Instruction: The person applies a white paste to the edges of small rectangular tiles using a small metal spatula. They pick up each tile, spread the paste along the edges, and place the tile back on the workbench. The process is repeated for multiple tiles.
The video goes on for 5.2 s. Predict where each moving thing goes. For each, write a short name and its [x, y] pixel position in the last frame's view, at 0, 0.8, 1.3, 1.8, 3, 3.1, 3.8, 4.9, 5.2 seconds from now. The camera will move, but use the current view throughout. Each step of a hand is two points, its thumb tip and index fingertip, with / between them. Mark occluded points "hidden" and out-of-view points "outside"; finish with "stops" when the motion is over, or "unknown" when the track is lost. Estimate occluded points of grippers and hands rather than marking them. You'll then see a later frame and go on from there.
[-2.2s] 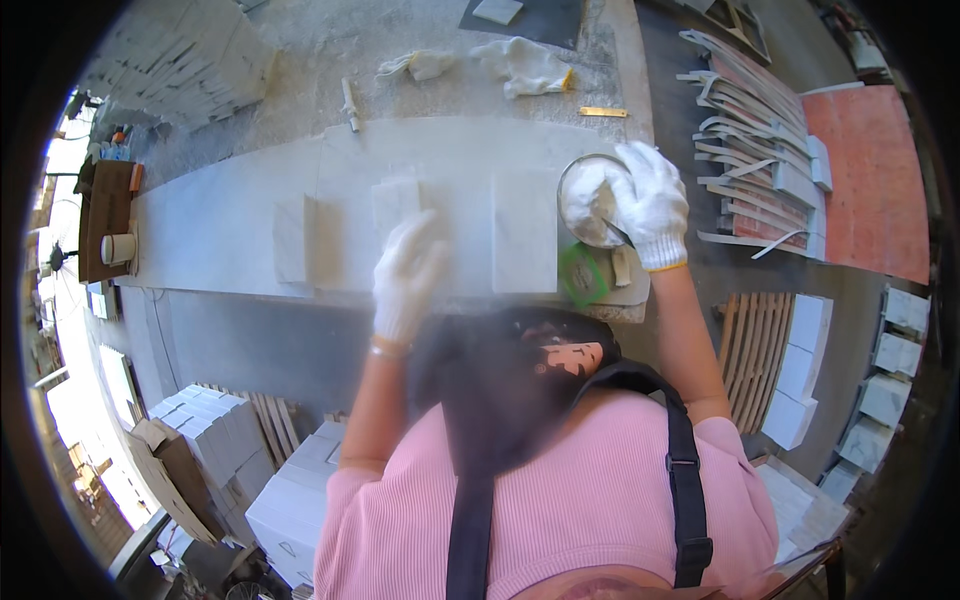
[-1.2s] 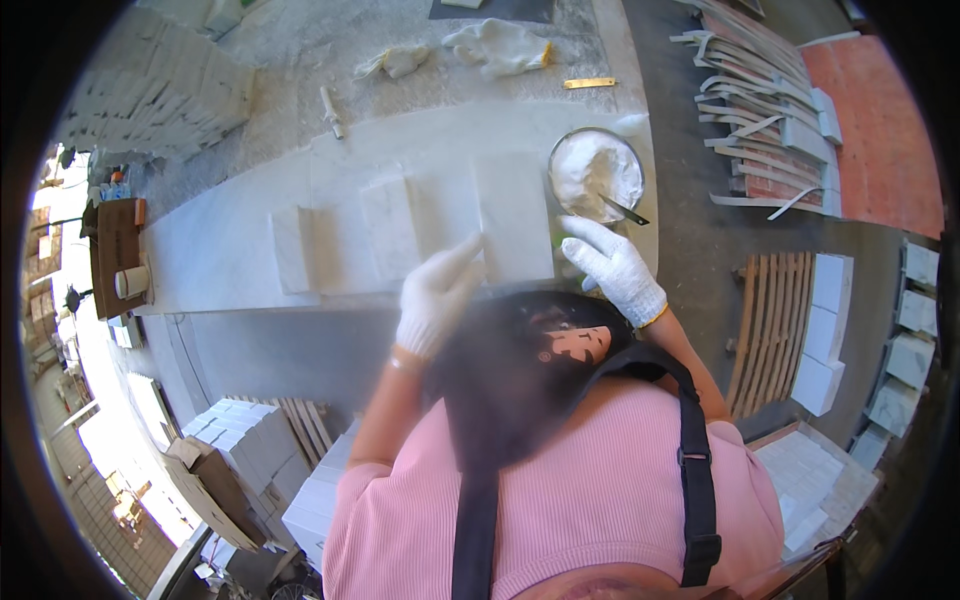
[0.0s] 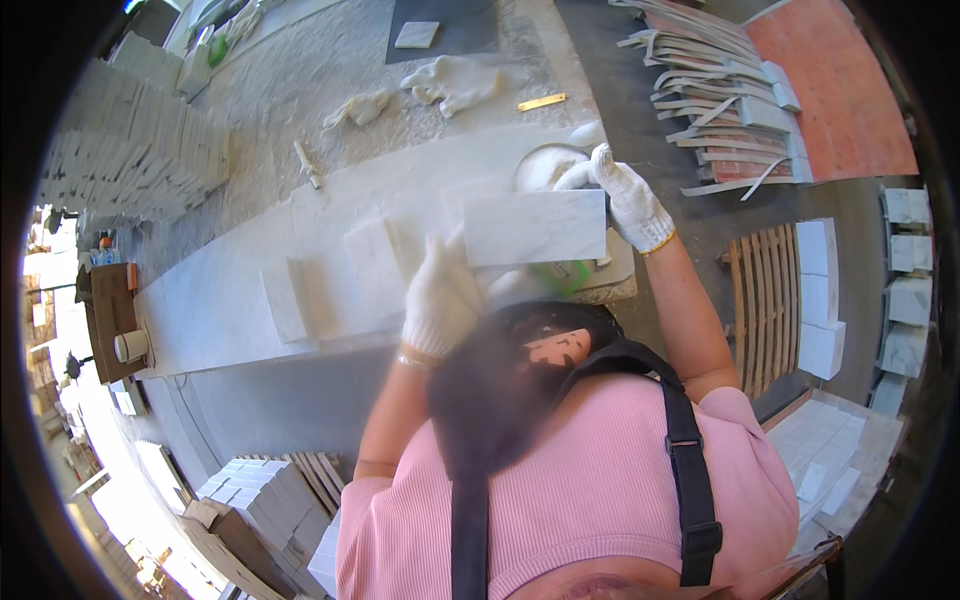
white rectangular marble tile: [535, 228] [500, 240] [503, 250] [501, 246] [498, 235] stops
small metal spatula: [584, 214] [584, 214] [584, 214] [584, 214] [571, 243] [567, 253] [560, 265] [546, 245] [538, 228]
left hand: [431, 229]/[484, 216] [414, 228]/[399, 196] [484, 308]/[473, 260] [509, 315]/[497, 260] [508, 300]/[472, 246] stops
right hand: [604, 147]/[558, 192] [536, 274]/[533, 264] [569, 244]/[572, 235] [592, 223]/[593, 207] [600, 250]/[591, 236] [595, 259]/[585, 244] [588, 272]/[581, 256] [575, 253]/[568, 237] [566, 237]/[559, 221]

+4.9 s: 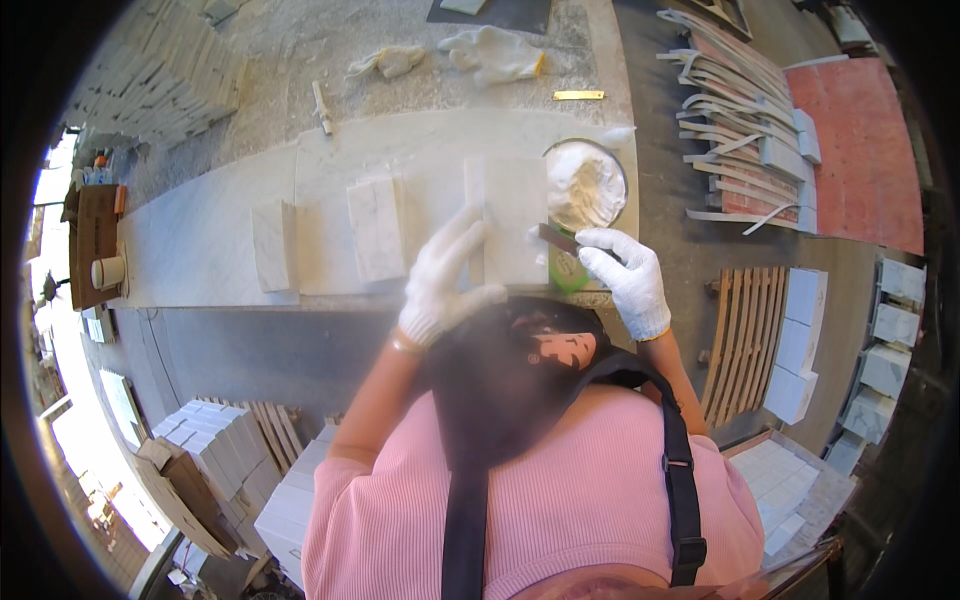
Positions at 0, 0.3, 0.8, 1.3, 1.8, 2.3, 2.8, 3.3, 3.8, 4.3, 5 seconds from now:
small metal spatula: [561, 240] [557, 221] [542, 209] [615, 210] [596, 219] [603, 206] [541, 187] [539, 180] [524, 180] [536, 187] [531, 190]
left hand: [502, 294]/[478, 225] [502, 293]/[478, 225] [499, 294]/[477, 225] [491, 289]/[457, 223] [453, 263]/[425, 215] [442, 248]/[428, 210] [498, 277]/[494, 230] [507, 294]/[499, 230] stops
right hand: [586, 254]/[582, 236] [581, 236]/[576, 219] [572, 224]/[568, 208] [631, 223]/[632, 210] [613, 227]/[612, 216] [628, 224]/[621, 210] [568, 201]/[562, 187] [567, 203]/[559, 178] [544, 202]/[530, 172] [556, 212]/[550, 184] [553, 214]/[544, 186]

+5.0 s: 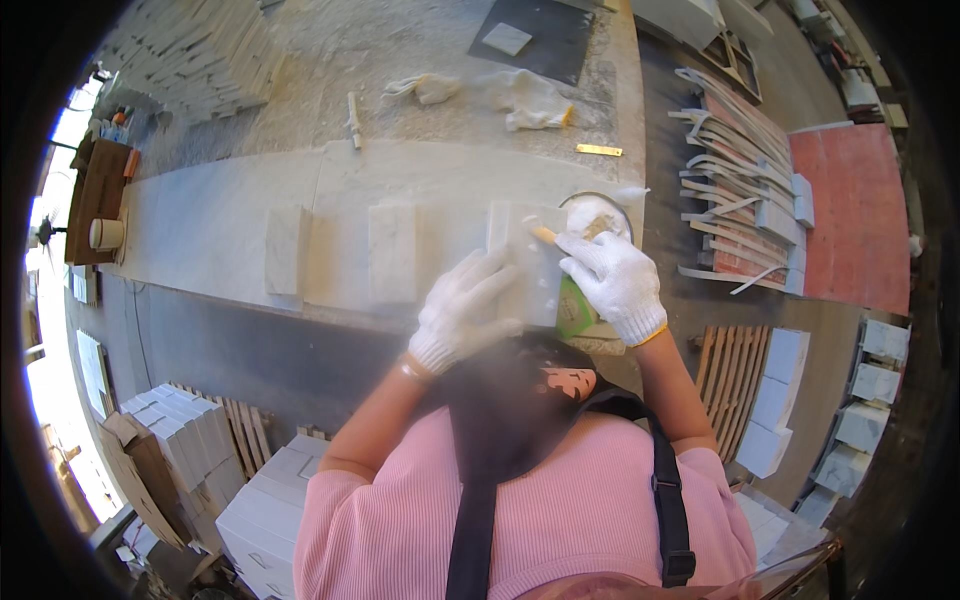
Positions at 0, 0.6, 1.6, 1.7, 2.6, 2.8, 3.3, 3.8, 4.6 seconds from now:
small metal spatula: [549, 237] [550, 239] [560, 262] [564, 277] [572, 300] [571, 310] [568, 320] [568, 313] [606, 272]
right hand: [565, 262]/[561, 235] [569, 264]/[564, 237] [582, 293]/[576, 266] [587, 306]/[580, 279] [591, 329]/[585, 304] [590, 338]/[583, 313] [584, 344]/[576, 321] [583, 340]/[579, 316] [617, 297]/[615, 277]

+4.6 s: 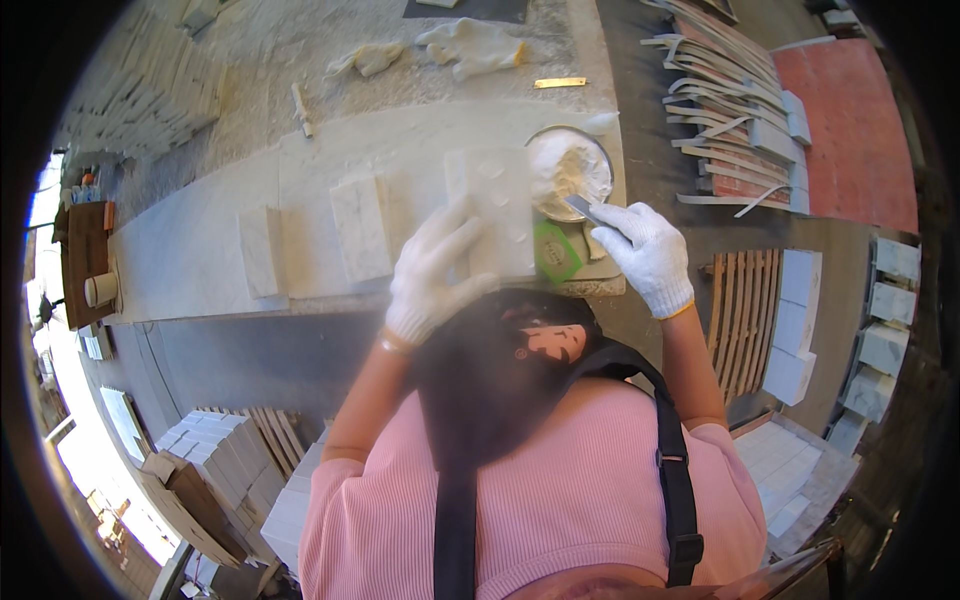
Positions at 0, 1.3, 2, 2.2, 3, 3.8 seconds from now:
small white squeeze bottle: [600, 123] [615, 185] [581, 261] [582, 265] [581, 264] [578, 257]
right hand: [603, 233]/[597, 213] [604, 204]/[601, 173] [586, 281]/[581, 252] [584, 285]/[580, 254] [583, 284]/[580, 251] [584, 268]/[574, 252]

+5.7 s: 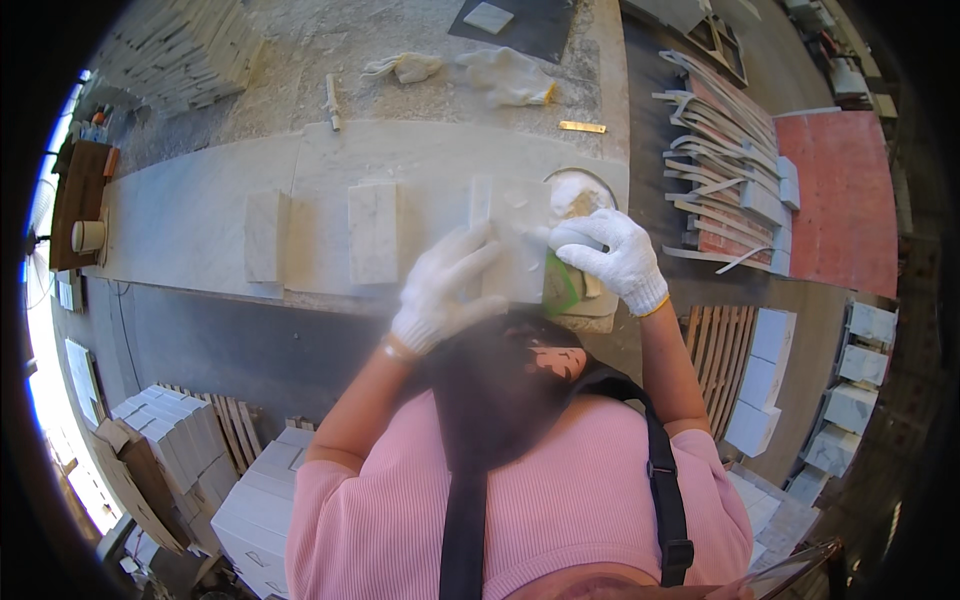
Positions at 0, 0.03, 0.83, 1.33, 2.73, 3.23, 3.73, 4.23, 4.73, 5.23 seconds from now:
white rectangular marble tile: [518, 240] [518, 240] [518, 240] [518, 240] [518, 240] hidden hidden hidden [548, 234] [563, 197]
small white squeeze bottle: [567, 237] [567, 237] [567, 217] [562, 211] [632, 166] [606, 172] [615, 171] stops
left hand: [498, 301]/[496, 246] [498, 302]/[496, 246] [497, 303]/[494, 246] [499, 303]/[496, 248] [497, 307]/[494, 247] [478, 306]/[463, 238] [472, 292]/[455, 245] [468, 283]/[463, 246] [503, 277]/[500, 250] [536, 241]/[535, 239]
right hand: [566, 257]/[563, 231] [566, 256]/[563, 231] [567, 236]/[564, 211] [559, 227]/[559, 204] [624, 180]/[628, 158] [595, 178]/[600, 170] [581, 239]/[576, 219] [511, 299]/[512, 284] [558, 297]/[545, 273] [620, 263]/[621, 243]

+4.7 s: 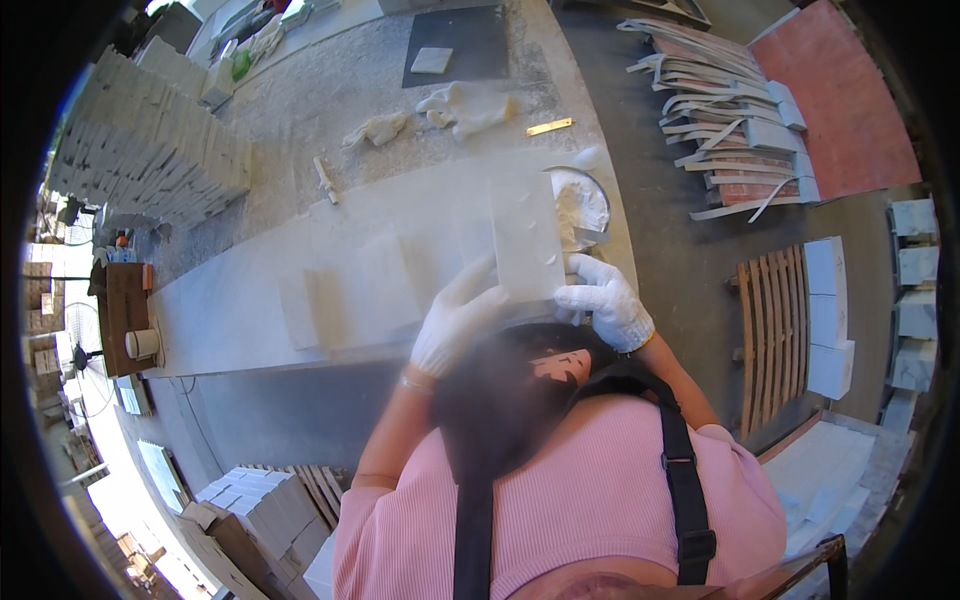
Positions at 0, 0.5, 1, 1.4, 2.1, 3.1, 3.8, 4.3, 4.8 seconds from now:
white rectangular marble tile: [528, 237] [526, 201] [558, 179] [520, 204] [505, 250] [507, 258] stops
small metal spatula: [591, 235] [591, 235] [596, 226] [584, 238] [597, 228] [512, 203] [523, 222] [509, 215] [508, 208]
left hand: [500, 289]/[498, 265] [520, 247]/[524, 246] [539, 227]/[525, 211] [512, 233]/[518, 228] [489, 286]/[498, 281] [503, 318]/[475, 259] [505, 321]/[491, 273] stops
right hand: [558, 292]/[544, 273] [616, 242]/[615, 223] [593, 229]/[599, 216] [586, 245]/[585, 234] [618, 246]/[614, 232] [530, 218]/[515, 196] [541, 236]/[521, 208] [535, 221]/[506, 205] [535, 216]/[513, 198]

